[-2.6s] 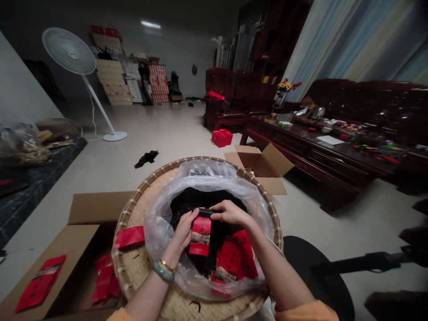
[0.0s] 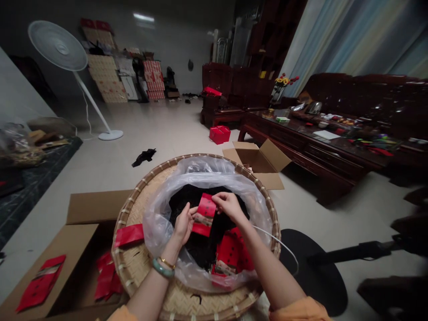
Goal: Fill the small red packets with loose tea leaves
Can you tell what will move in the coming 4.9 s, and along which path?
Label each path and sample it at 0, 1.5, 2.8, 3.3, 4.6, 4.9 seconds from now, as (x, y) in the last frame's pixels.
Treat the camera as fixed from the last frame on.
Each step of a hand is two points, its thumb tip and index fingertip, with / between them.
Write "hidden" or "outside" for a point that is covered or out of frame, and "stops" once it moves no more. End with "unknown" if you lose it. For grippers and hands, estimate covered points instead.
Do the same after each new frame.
red tea packet: (204, 215) (128, 241) stops
red tea packet: (227, 255) (206, 225) (201, 225) (202, 228) (205, 221) (199, 219)
left hand: (195, 204)/(206, 210) (207, 212)/(208, 210) (203, 209)/(210, 217) (207, 213)/(212, 221) (205, 215)/(205, 203) (199, 207)/(208, 212)
right hand: (210, 197)/(212, 201) (210, 209)/(204, 199) (210, 214)/(205, 216) (205, 222)/(206, 231) (212, 210)/(210, 220) (203, 210)/(206, 222)

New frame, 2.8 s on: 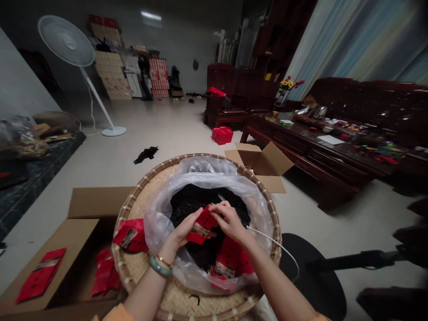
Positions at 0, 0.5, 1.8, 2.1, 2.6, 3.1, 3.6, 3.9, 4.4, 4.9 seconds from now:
red tea packet: (202, 226) (202, 228) (206, 221) (200, 219) (199, 215) (194, 217) (192, 218) stops
handful of dark loose tea leaves: hidden hidden hidden hidden hidden hidden hidden (212, 218) (215, 205) (197, 199)
left hand: (204, 209)/(211, 217) (208, 214)/(213, 222) (206, 215)/(206, 203) (200, 207)/(209, 212) (203, 215)/(202, 201) (191, 202)/(204, 210) (187, 201)/(203, 206) (185, 205)/(201, 208) (184, 204)/(199, 210) (188, 208)/(197, 209)
right hand: (211, 214)/(207, 216) (206, 222)/(207, 231) (213, 211)/(211, 221) (204, 210)/(206, 222) (202, 199)/(200, 209) (203, 191)/(197, 195) (213, 237)/(209, 211) (213, 235)/(209, 213) (215, 211)/(208, 200) (201, 205)/(188, 195)

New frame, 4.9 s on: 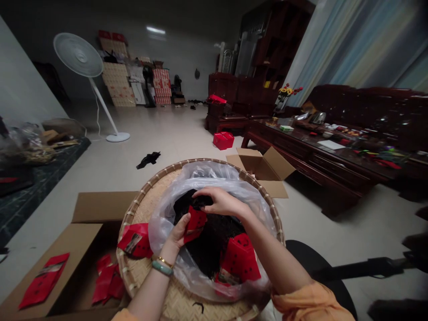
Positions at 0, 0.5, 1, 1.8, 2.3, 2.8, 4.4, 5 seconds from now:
red tea packet: (194, 224) (196, 226) (195, 224) (196, 225) (198, 228) (196, 224) (197, 224) (206, 220)
left hand: (192, 211)/(201, 213) (195, 220)/(203, 214) (190, 216)/(199, 211) (190, 217)/(201, 214) (195, 221)/(206, 215) (187, 207)/(202, 212) (186, 211)/(202, 214) (213, 236)/(212, 229)
right hand: (205, 209)/(192, 199) (208, 212)/(195, 199) (205, 212)/(199, 207) (207, 213)/(195, 211) (198, 215)/(197, 214) (198, 204)/(200, 214) (202, 215)/(206, 213) (211, 204)/(215, 209)

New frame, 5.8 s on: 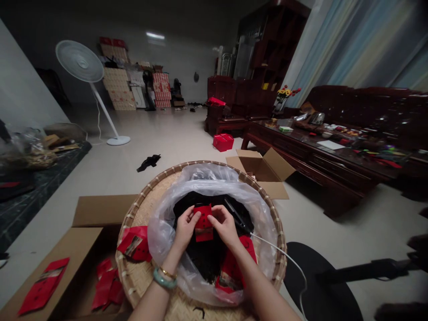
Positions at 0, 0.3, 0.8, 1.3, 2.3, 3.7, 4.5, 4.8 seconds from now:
red tea packet: (204, 223) (204, 227) (205, 236) (207, 232) (207, 235) (206, 236) (203, 232) (203, 233)
left hand: (200, 211)/(200, 207) (203, 214)/(202, 213) (207, 221)/(208, 221) (209, 227)/(208, 216) (210, 234)/(208, 223) (207, 219)/(205, 218) (208, 220)/(208, 217) (211, 224)/(211, 222)
right hand: (209, 215)/(212, 210) (207, 217)/(208, 214) (207, 220)/(209, 220) (210, 218)/(210, 218) (204, 221)/(204, 224) (208, 216)/(208, 210) (207, 216)/(208, 218) (206, 216)/(206, 215)

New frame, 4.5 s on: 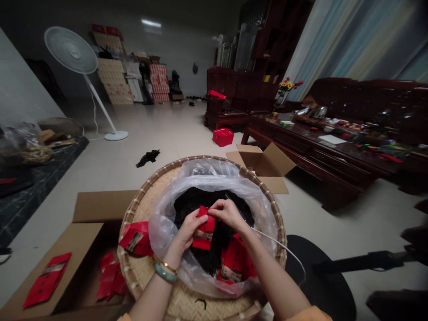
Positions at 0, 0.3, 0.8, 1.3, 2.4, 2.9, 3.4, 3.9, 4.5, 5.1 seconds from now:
red tea packet: (204, 228) (204, 229) (213, 225) (210, 224) (205, 228) (206, 229) (202, 228) (202, 229) (203, 237) (204, 235)
black corded handheld heat sealer: (235, 206) (235, 206) (235, 206) hidden hidden hidden (231, 206) (231, 205) (212, 214) (215, 213)
left hand: (209, 217)/(209, 212) (212, 220)/(212, 217) (219, 237)/(217, 224) (216, 233)/(211, 223) (208, 217)/(209, 213) (209, 217)/(210, 216) (209, 217)/(209, 214) (209, 218)/(210, 215) (214, 224)/(213, 221) (205, 210)/(210, 214)
right hand: (208, 212)/(209, 214) (207, 212)/(207, 211) (220, 226)/(213, 222) (216, 221)/(211, 219) (207, 211)/(207, 213) (206, 212)/(207, 214) (229, 212)/(232, 197) (231, 211)/(231, 198) (214, 221)/(208, 210) (214, 217)/(207, 210)

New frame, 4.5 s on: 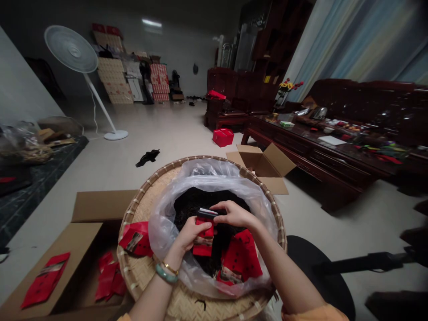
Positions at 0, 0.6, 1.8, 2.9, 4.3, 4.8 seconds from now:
left hand: (214, 224)/(213, 221) (205, 211)/(210, 214) (202, 209)/(209, 209) (203, 209)/(209, 210) (205, 212)/(209, 210) (212, 221)/(212, 217)
right hand: (214, 221)/(208, 210) (214, 217)/(207, 210) (214, 219)/(207, 212) (214, 220)/(207, 212) (214, 217)/(208, 209) (218, 218)/(215, 206)

